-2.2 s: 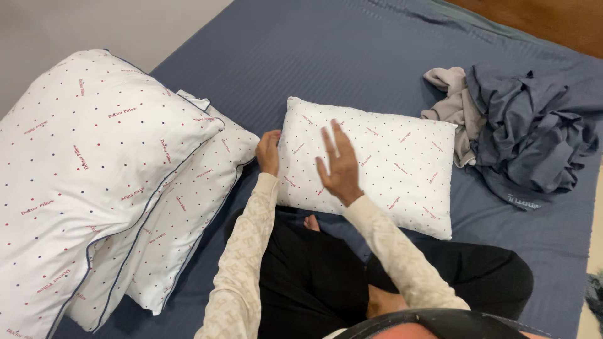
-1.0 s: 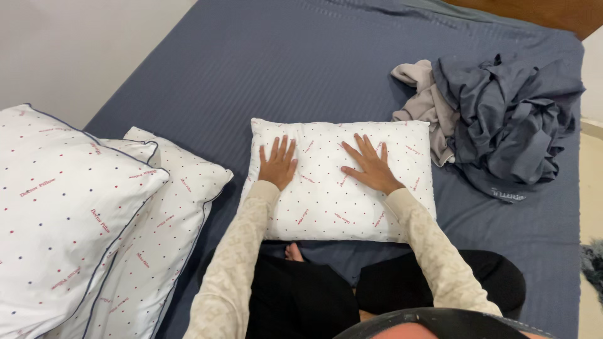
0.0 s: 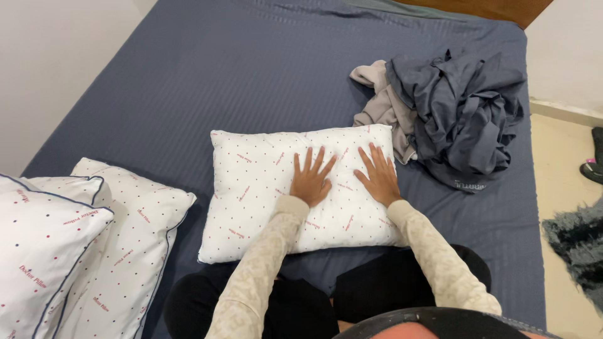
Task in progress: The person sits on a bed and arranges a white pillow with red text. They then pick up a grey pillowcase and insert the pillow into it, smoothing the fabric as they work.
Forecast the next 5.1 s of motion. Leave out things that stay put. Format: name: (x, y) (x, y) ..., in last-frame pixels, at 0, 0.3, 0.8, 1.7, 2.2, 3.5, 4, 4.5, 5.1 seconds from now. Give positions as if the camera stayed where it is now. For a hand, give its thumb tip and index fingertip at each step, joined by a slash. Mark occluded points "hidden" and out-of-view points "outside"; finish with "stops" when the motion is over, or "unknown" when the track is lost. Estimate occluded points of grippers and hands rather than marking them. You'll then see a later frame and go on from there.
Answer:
left hand: (328, 179)/(334, 156) (343, 162)/(349, 138) (267, 187)/(262, 164) (278, 207)/(277, 184) (166, 199)/(182, 192) (251, 185)/(243, 161) (297, 191)/(297, 168) (308, 169)/(302, 148) (332, 179)/(325, 156)
right hand: (354, 173)/(358, 148) (362, 174)/(364, 152) (359, 198)/(366, 171) (334, 203)/(340, 176) (223, 214)/(211, 187) (340, 175)/(349, 147) (347, 184)/(357, 158) (355, 172)/(359, 147) (359, 169)/(367, 145)

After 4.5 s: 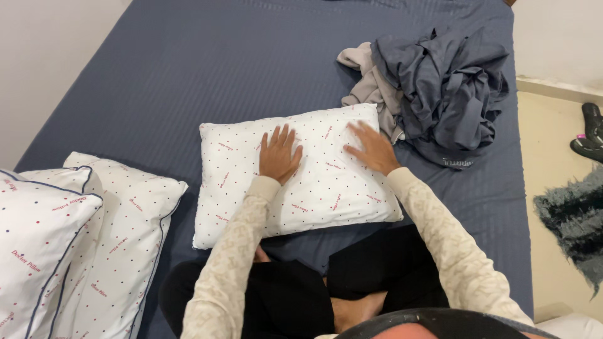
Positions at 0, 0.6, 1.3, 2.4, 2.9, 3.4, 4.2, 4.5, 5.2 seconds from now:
left hand: (301, 149)/(293, 128) (325, 157)/(317, 135) (341, 144)/(340, 120) (271, 197)/(275, 173) (264, 200)/(269, 178) (259, 205)/(257, 181) (147, 198)/(162, 188) (150, 197)/(165, 188) (285, 167)/(279, 140)
right hand: (347, 149)/(351, 125) (351, 147)/(360, 122) (353, 132)/(361, 111) (322, 188)/(323, 161) (327, 196)/(328, 168) (327, 197)/(327, 168) (206, 222)/(194, 191) (209, 183)/(208, 152) (349, 155)/(355, 130)

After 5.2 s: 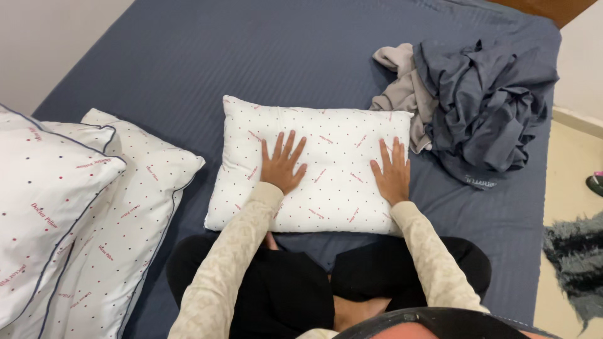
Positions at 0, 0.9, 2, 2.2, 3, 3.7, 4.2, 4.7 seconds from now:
small white dotted pillow with red text: (312, 169) (312, 169) (312, 169) (312, 169) (312, 169) (350, 154) (346, 153) (348, 141)
left hand: (307, 159)/(306, 132) (343, 157)/(341, 137) (351, 172)/(347, 146) (330, 190)/(323, 160) (194, 162)/(199, 163) (264, 152)/(259, 136) (231, 151)/(256, 160) (324, 165)/(321, 137)
right hand: (371, 157)/(382, 133) (370, 145)/(383, 122) (361, 187)/(378, 161) (345, 209)/(357, 173) (224, 207)/(219, 177) (426, 145)/(429, 132) (335, 235)/(326, 230) (338, 170)/(343, 142)

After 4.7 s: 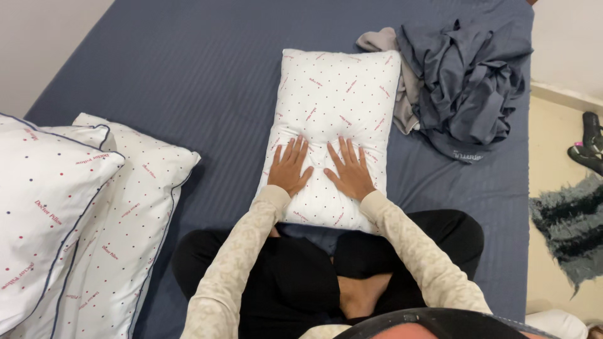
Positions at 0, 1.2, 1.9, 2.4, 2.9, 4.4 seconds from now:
small white dotted pillow with red text: (332, 138) (308, 158) stops
left hand: (311, 164)/(306, 136) (296, 169)/(295, 143) (331, 133)/(334, 110) (328, 141)/(335, 122) (329, 142)/(335, 124) (273, 167)/(274, 148)
right hand: (324, 168)/(328, 140) (343, 159)/(348, 131) (363, 147)/(371, 119) (355, 127)/(362, 102) (374, 128)/(387, 106) (365, 150)/(375, 124)

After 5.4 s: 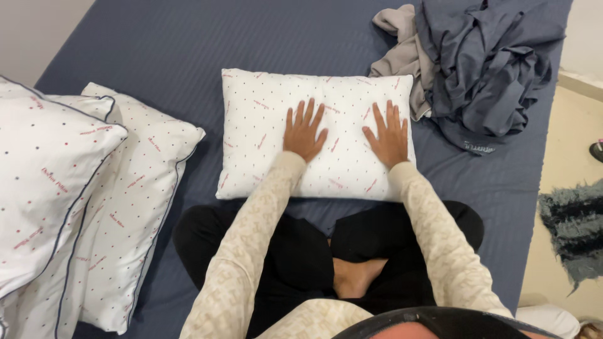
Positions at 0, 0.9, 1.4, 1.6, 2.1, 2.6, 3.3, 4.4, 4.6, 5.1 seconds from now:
left hand: (323, 131)/(319, 106) (352, 121)/(350, 97) (349, 126)/(347, 104) (306, 151)/(302, 127) (279, 137)/(282, 128) (182, 133)/(195, 132) (254, 128)/(242, 107) (275, 128)/(267, 104) (276, 127)/(269, 104) (306, 130)/(297, 103)
right hand: (363, 129)/(375, 103) (367, 124)/(377, 100) (369, 119)/(384, 91) (349, 170)/(361, 138) (335, 152)/(349, 122) (225, 201)/(212, 178) (371, 126)/(380, 99) (373, 140)/(382, 116) (373, 143)/(381, 119) (374, 138)/(383, 111)

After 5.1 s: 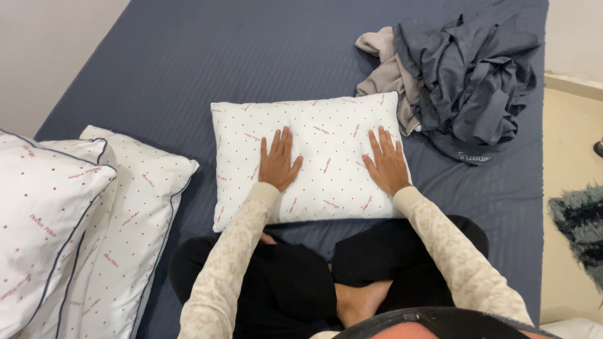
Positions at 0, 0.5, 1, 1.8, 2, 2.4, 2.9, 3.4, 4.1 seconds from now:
small white dotted pillow with red text: (310, 161) (310, 161) (310, 161) (310, 161) (310, 161) (310, 161) (310, 161) (311, 162) (315, 137)
left hand: (298, 156)/(287, 131) (328, 156)/(323, 130) (335, 145)/(334, 119) (354, 152)/(353, 126) (327, 166)/(323, 140) (221, 164)/(213, 152) (195, 173)/(201, 167) (240, 173)/(233, 178) (197, 168)/(213, 166)
right hand: (364, 158)/(370, 132) (358, 139)/(367, 114) (359, 138)/(366, 115) (366, 154)/(378, 131) (357, 170)/(369, 141) (285, 158)/(293, 120) (228, 210)/(220, 180) (390, 152)/(408, 163) (410, 149)/(407, 139)

